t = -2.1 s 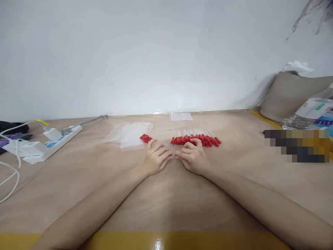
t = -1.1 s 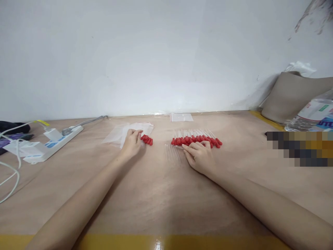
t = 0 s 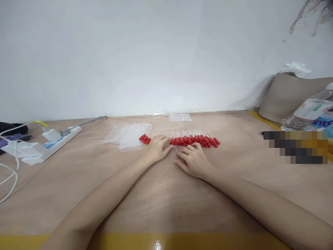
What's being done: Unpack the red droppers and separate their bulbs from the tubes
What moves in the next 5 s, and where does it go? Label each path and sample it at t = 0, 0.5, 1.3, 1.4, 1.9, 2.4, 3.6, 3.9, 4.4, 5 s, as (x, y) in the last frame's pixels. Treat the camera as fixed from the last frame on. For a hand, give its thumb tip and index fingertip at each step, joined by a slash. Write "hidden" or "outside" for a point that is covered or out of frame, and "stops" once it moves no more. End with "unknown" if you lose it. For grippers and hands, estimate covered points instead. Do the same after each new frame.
red rubber bulb: (170, 142) (168, 139) (165, 154) (167, 155) (169, 158) (166, 160) (165, 161) (147, 137) (148, 137) hidden
clear dropper tube: (172, 134) (171, 132) (175, 154) (175, 155) (174, 157) (173, 160) (172, 161) (181, 144) (183, 153) hidden
left hand: (173, 145)/(172, 141) (167, 143)/(168, 142) (164, 159)/(168, 151) (168, 159)/(171, 152) (169, 158)/(169, 158) (168, 159)/(163, 166) (165, 158)/(162, 163) (147, 140)/(151, 143) (147, 136)/(149, 139) (153, 143)/(154, 139)
right hand: (176, 161)/(178, 156) (176, 162)/(176, 154) (180, 154)/(176, 154) (178, 155)/(176, 155) (178, 156)/(175, 156) (179, 158)/(175, 161) (176, 159)/(175, 160) (188, 148)/(183, 147) (188, 153)/(184, 154) (178, 161)/(179, 156)

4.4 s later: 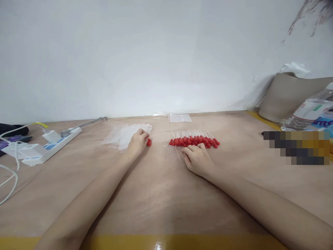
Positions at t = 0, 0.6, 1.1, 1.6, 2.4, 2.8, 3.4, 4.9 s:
red rubber bulb: hidden hidden (174, 142) (168, 139) (168, 159) (169, 162) (154, 155) hidden
clear dropper tube: hidden hidden (176, 134) (174, 132) (176, 159) (175, 163) (181, 155) hidden
left hand: (147, 137)/(149, 140) (153, 144)/(153, 140) (178, 145)/(177, 140) (169, 142)/(169, 140) (171, 164)/(172, 155) (170, 161)/(170, 163) (157, 155)/(158, 161) (175, 148)/(169, 147)
right hand: (187, 154)/(184, 154) (177, 162)/(179, 157) (178, 161)/(177, 156) (181, 156)/(181, 147) (177, 160)/(175, 157) (177, 162)/(176, 161) (189, 157)/(182, 156) (182, 162)/(182, 157)

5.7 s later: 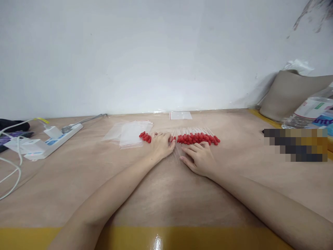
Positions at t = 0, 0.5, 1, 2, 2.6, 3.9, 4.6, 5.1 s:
red rubber bulb: (173, 139) (163, 150) (168, 152) (167, 164) (147, 135) hidden hidden hidden
clear dropper tube: (175, 131) (176, 150) (177, 153) (174, 163) (186, 147) hidden hidden hidden
red rubber bulb: hidden (170, 139) (170, 139) (170, 139) (170, 139) (170, 138) (163, 151) (167, 154)
clear dropper tube: hidden (173, 132) (173, 132) (173, 132) (173, 132) (173, 131) (175, 150) (176, 154)
left hand: (173, 140)/(169, 143) (160, 151)/(155, 154) (169, 157)/(170, 148) (167, 162)/(167, 164) (147, 136)/(150, 131) (171, 138)/(168, 141) (160, 153)/(158, 153) (168, 156)/(170, 146)
right hand: (182, 157)/(182, 150) (182, 153)/(180, 140) (180, 154)/(178, 152) (183, 162)/(177, 163) (194, 150)/(190, 148) (183, 161)/(182, 153) (184, 153)/(184, 141) (178, 155)/(175, 151)

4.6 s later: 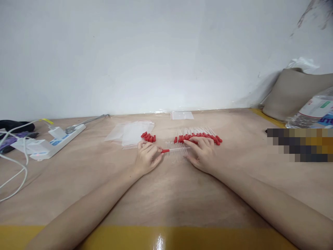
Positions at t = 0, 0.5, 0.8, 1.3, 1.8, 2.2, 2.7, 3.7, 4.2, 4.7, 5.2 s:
red rubber bulb: (165, 151) (169, 154) (172, 157) (170, 159) (136, 131) (142, 130) hidden hidden hidden hidden hidden
clear dropper tube: (177, 149) (178, 154) (178, 156) (177, 158) (187, 146) (190, 146) (190, 152) hidden hidden hidden hidden
red rubber bulb: (176, 140) (176, 140) (176, 140) (176, 140) (176, 140) (176, 140) (176, 140) (162, 138) (160, 149) (163, 149) (170, 156)
clear dropper tube: hidden hidden hidden hidden (177, 132) (177, 132) (177, 132) (164, 131) (168, 141) (175, 147) (177, 156)
left hand: (162, 153)/(160, 153) (170, 156)/(172, 146) (174, 156)/(174, 154) (169, 158)/(168, 160) (143, 131)/(139, 125) (143, 129)/(142, 130) (165, 134)/(164, 135) (162, 139)/(159, 143) (159, 152)/(157, 153) (162, 153)/(162, 153) (171, 158)/(173, 155)
right hand: (186, 152)/(186, 141) (180, 155)/(177, 151) (180, 157)/(177, 154) (185, 156)/(178, 156) (194, 149)/(189, 147) (195, 149)/(191, 148) (193, 150)/(190, 151) (183, 156)/(186, 155) (185, 151)/(185, 146) (183, 151)/(181, 143) (180, 156)/(179, 155)

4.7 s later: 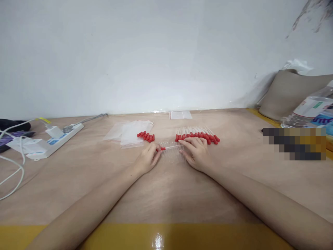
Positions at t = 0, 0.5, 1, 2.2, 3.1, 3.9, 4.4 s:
red rubber bulb: (162, 149) (169, 155) (168, 160) (134, 129) (139, 131) stops
clear dropper tube: (173, 147) (175, 155) (175, 160) (189, 146) hidden hidden hidden
red rubber bulb: hidden hidden hidden (177, 139) (177, 138) (173, 140) (170, 156)
clear dropper tube: hidden hidden hidden hidden (178, 131) (179, 133) (179, 156)
left hand: (160, 152)/(161, 152) (169, 157)/(171, 154) (168, 159)/(168, 163) (136, 129)/(135, 127) (181, 143)/(181, 136) (172, 144)/(176, 140) (162, 160)/(169, 157)
right hand: (182, 151)/(179, 142) (178, 156)/(177, 155) (180, 160)/(177, 160) (196, 150)/(191, 148) (183, 160)/(183, 151) (187, 153)/(186, 144) (181, 155)/(177, 149)

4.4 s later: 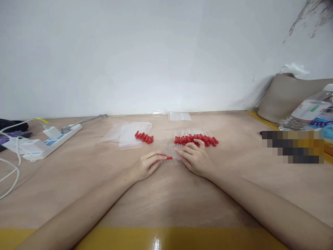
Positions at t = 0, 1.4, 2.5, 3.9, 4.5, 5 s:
red rubber bulb: (169, 158) (169, 163) (167, 163) (138, 131) stops
clear dropper tube: (177, 158) (175, 163) (173, 163) (187, 156) hidden hidden
left hand: (160, 162)/(167, 159) (170, 162)/(169, 164) (167, 161)/(167, 165) (140, 130)/(138, 131) (176, 140)/(175, 137) (175, 138)/(175, 137)
right hand: (180, 157)/(175, 151) (180, 164)/(175, 165) (180, 162)/(177, 162) (188, 163)/(186, 156) (186, 167)/(182, 156) (184, 168)/(181, 156)

